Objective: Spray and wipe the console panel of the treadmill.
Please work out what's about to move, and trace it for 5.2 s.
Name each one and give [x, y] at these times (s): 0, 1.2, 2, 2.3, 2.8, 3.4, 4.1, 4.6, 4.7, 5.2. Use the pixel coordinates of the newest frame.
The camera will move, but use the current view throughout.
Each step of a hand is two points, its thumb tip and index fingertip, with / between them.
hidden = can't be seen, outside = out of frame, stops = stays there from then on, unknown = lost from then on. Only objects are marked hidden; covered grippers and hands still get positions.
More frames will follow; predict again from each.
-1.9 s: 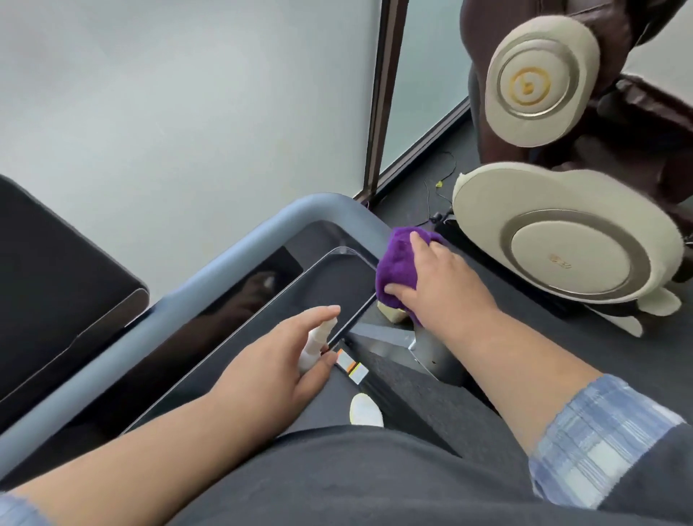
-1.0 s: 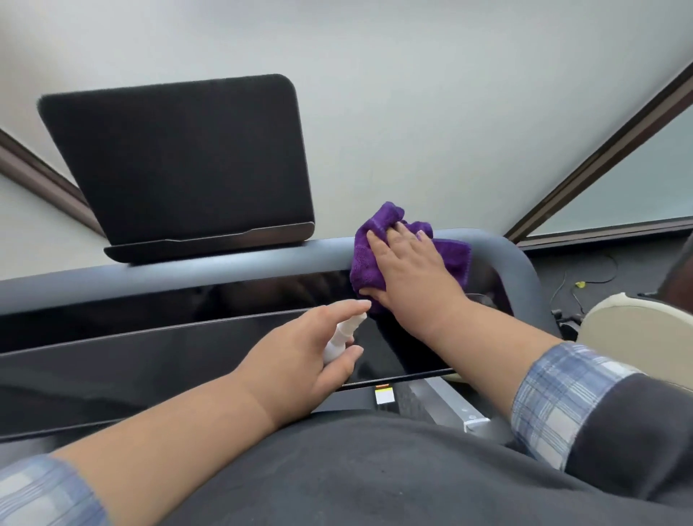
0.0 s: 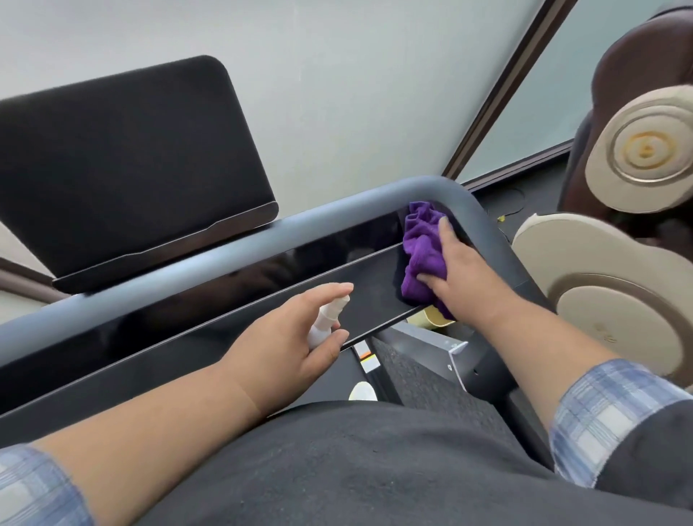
purple towel: [424, 253] [109, 382] outside outside [228, 399] outside outside outside outside outside
small white spray bottle: [321, 330] outside outside outside [93, 473] outside outside outside outside outside
left hand: [345, 341]/[354, 291] outside outside outside [155, 478]/[119, 408] outside outside outside outside outside
right hand: [420, 272]/[439, 221] [62, 490]/[87, 373] outside outside [202, 448]/[207, 407] outside outside outside outside outside

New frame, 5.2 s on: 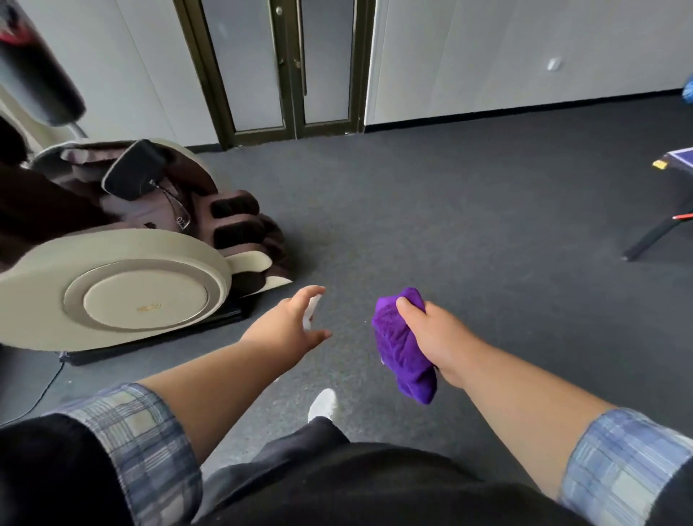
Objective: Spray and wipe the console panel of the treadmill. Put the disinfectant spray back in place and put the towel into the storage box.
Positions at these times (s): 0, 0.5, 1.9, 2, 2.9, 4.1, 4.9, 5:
purple towel: [404, 344] [288, 236] outside outside outside outside outside outside
small white spray bottle: [310, 314] [270, 238] outside outside hidden hidden hidden hidden
left hand: [330, 332]/[321, 288] [282, 245]/[273, 218] outside outside unknown
right hand: [396, 301]/[391, 318] [266, 237]/[268, 230] outside outside outside outside outside outside

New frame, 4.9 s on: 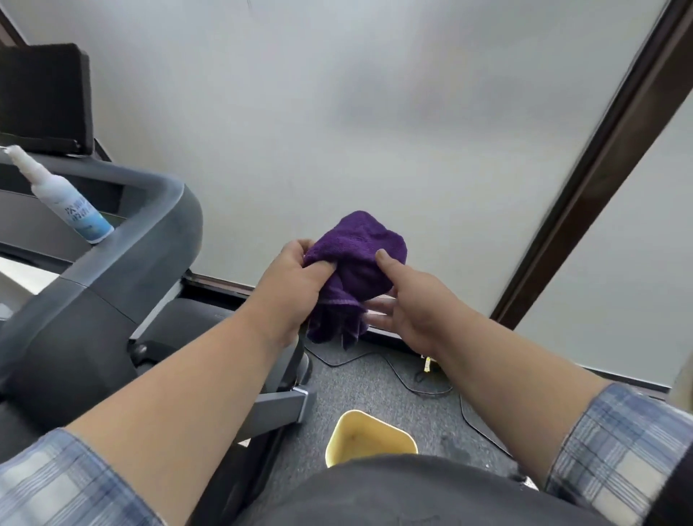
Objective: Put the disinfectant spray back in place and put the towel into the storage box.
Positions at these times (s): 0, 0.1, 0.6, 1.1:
purple towel: [352, 271] [363, 269] [386, 296] [363, 333]
left hand: [334, 259]/[329, 247] [349, 252]/[338, 237] [373, 266]/[372, 235] [347, 322]/[350, 313]
right hand: [373, 252]/[359, 264] [384, 260]/[373, 276] [397, 271]/[381, 271] [371, 340]/[385, 318]

